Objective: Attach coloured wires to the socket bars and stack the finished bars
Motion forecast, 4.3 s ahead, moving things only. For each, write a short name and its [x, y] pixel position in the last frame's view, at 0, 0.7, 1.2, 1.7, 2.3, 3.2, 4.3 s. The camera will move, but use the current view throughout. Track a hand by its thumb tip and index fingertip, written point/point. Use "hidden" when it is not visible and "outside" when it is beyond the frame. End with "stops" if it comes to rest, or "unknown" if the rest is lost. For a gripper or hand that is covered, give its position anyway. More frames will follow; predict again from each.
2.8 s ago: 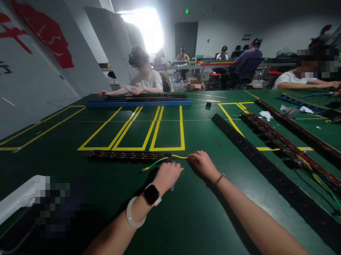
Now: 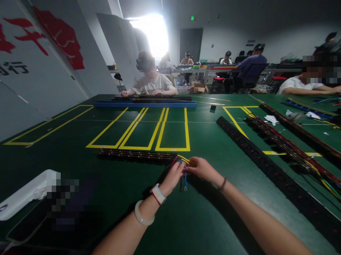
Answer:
left hand: [186, 163]/[188, 164] [186, 163]/[189, 165] [185, 163]/[189, 166] [185, 162]/[188, 167] [184, 162]/[192, 167] [177, 159]/[185, 164] [186, 165]/[187, 170]
right hand: [187, 169]/[188, 167] [189, 170]/[185, 170] [190, 172]/[192, 171] [198, 164]/[201, 168] [195, 158]/[197, 156] [169, 150]/[167, 149] [195, 161]/[193, 160]

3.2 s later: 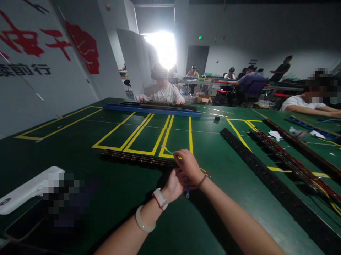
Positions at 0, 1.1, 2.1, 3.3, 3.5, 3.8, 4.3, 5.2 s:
left hand: [181, 167]/[190, 172] [190, 174]/[191, 179] [178, 163]/[176, 167] [185, 178]/[183, 179] [189, 176]/[186, 180] [190, 174]/[188, 176] [190, 172]/[193, 173] [190, 171]/[191, 176]
right hand: [175, 157]/[172, 156] [198, 170]/[196, 169] [198, 171]/[196, 170] [193, 177]/[193, 172] [192, 179]/[192, 174] [194, 178]/[194, 176] [192, 183]/[187, 175] [190, 192]/[192, 188]

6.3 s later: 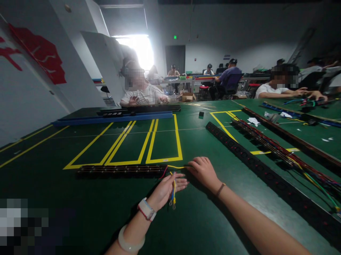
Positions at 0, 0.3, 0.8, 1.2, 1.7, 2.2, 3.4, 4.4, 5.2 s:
left hand: [177, 174]/[183, 176] [177, 174]/[181, 174] [179, 179]/[181, 176] [178, 176]/[182, 172] [180, 177]/[181, 175] [179, 175]/[180, 177] [175, 176]/[170, 186] [174, 177]/[174, 171] [178, 176]/[179, 176]
right hand: [189, 168]/[189, 167] [182, 186]/[174, 183] [176, 168]/[175, 165] [148, 168]/[151, 169] [175, 162]/[173, 158] [186, 169]/[186, 169] [187, 169]/[186, 169] [187, 169]/[186, 169] [185, 176]/[182, 173]

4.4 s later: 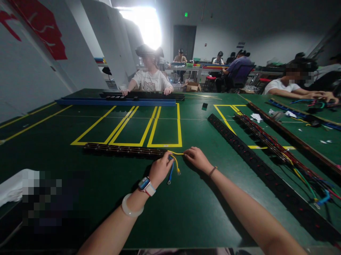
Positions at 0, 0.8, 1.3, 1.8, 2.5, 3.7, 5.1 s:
left hand: [173, 161]/[173, 156] [177, 160]/[177, 160] [176, 158]/[179, 159] [175, 159]/[175, 162] [175, 158]/[176, 162] [175, 158]/[179, 160] [178, 162]/[180, 162]
right hand: [186, 155]/[184, 155] [183, 160]/[180, 158] [178, 172]/[173, 164] [177, 169]/[178, 165] [184, 163]/[189, 169] [180, 169]/[172, 165] [174, 149]/[171, 145]

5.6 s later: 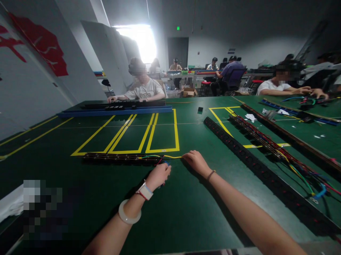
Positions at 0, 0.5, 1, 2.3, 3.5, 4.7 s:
left hand: [172, 167]/[169, 174] [170, 172]/[165, 175] [156, 157]/[156, 160] [170, 162]/[169, 171] [173, 162]/[173, 165] [173, 161]/[174, 164]
right hand: [184, 158]/[183, 158] [184, 158]/[183, 158] [185, 159]/[183, 158] [175, 168]/[177, 158] [178, 167]/[177, 165] [175, 178]/[177, 169]

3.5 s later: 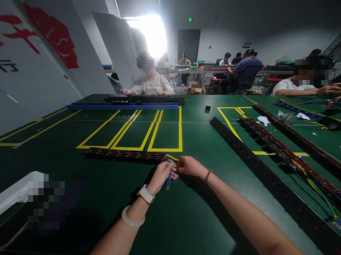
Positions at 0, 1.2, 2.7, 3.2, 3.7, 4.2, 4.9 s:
right hand: [179, 170]/[179, 167] [176, 182]/[178, 173] [186, 162]/[184, 163] [188, 152]/[189, 154] [181, 170]/[174, 167] [178, 162]/[174, 160] [157, 159]/[154, 156]

